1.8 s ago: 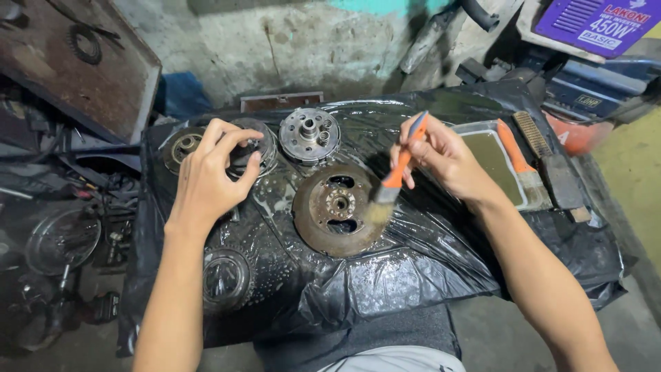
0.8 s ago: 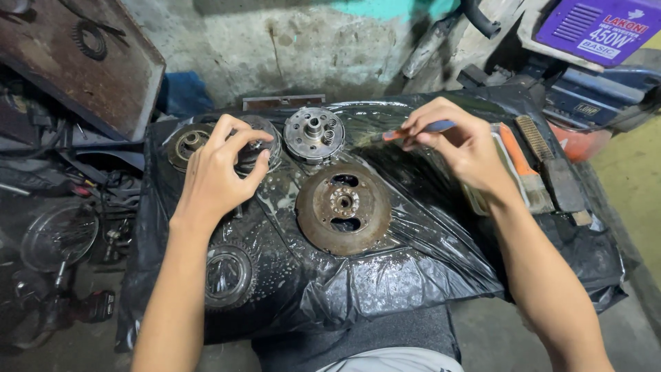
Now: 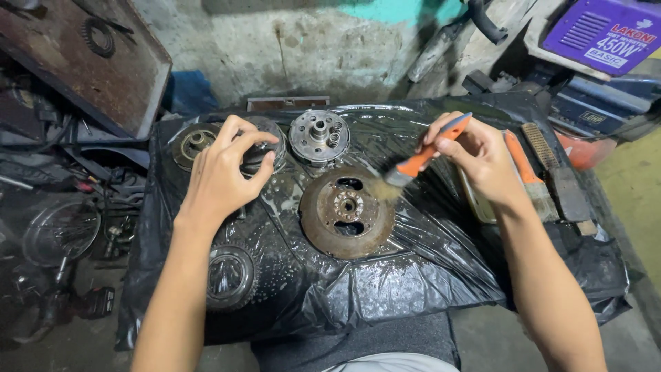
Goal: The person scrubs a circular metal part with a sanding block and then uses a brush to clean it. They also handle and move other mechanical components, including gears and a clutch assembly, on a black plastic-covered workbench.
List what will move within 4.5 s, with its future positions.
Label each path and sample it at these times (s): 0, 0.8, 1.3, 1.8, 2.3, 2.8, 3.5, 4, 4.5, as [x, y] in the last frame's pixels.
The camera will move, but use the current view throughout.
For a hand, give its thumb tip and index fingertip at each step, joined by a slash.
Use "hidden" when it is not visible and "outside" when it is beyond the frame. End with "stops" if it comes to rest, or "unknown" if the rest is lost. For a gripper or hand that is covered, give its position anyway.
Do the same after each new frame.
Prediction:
orange and blue handled paintbrush: [418, 161] [418, 159] [415, 166] [412, 159] [418, 160] [416, 158] [384, 163] [370, 226] [380, 163]
left hand: [274, 156]/[273, 144] [220, 137]/[225, 126] [238, 145]/[235, 142] [278, 159]/[277, 148] [248, 153]/[245, 125] [252, 156]/[250, 128] stops
right hand: [436, 141]/[428, 140] [437, 142]/[427, 145] [432, 142]/[423, 147] [438, 137]/[426, 143] [440, 134]/[429, 142] [440, 139]/[431, 145] [396, 167]/[390, 169] [385, 207]/[376, 214] [395, 161]/[387, 162]

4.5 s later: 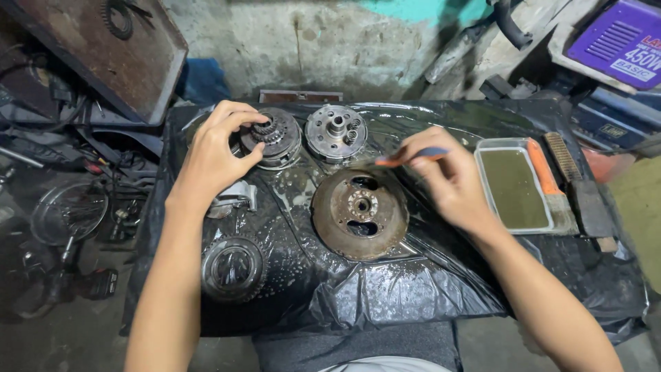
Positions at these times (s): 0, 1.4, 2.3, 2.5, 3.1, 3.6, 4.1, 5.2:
orange and blue handled paintbrush: [397, 161] [419, 160] [430, 157] [402, 163] [420, 163] [428, 161] [436, 153] [368, 174]
left hand: [264, 149]/[265, 123] [264, 148]/[265, 115] [263, 146]/[265, 111] [267, 142]/[263, 98] [217, 129]/[248, 89] [258, 142]/[270, 128] [265, 135]/[272, 133] [265, 139]/[272, 129]
right hand: [413, 159]/[404, 160] [441, 153]/[429, 157] [453, 148]/[440, 152] [420, 162]/[410, 166] [445, 154]/[432, 159] [449, 151]/[433, 157] [464, 137]/[446, 139] [388, 179]/[375, 182]

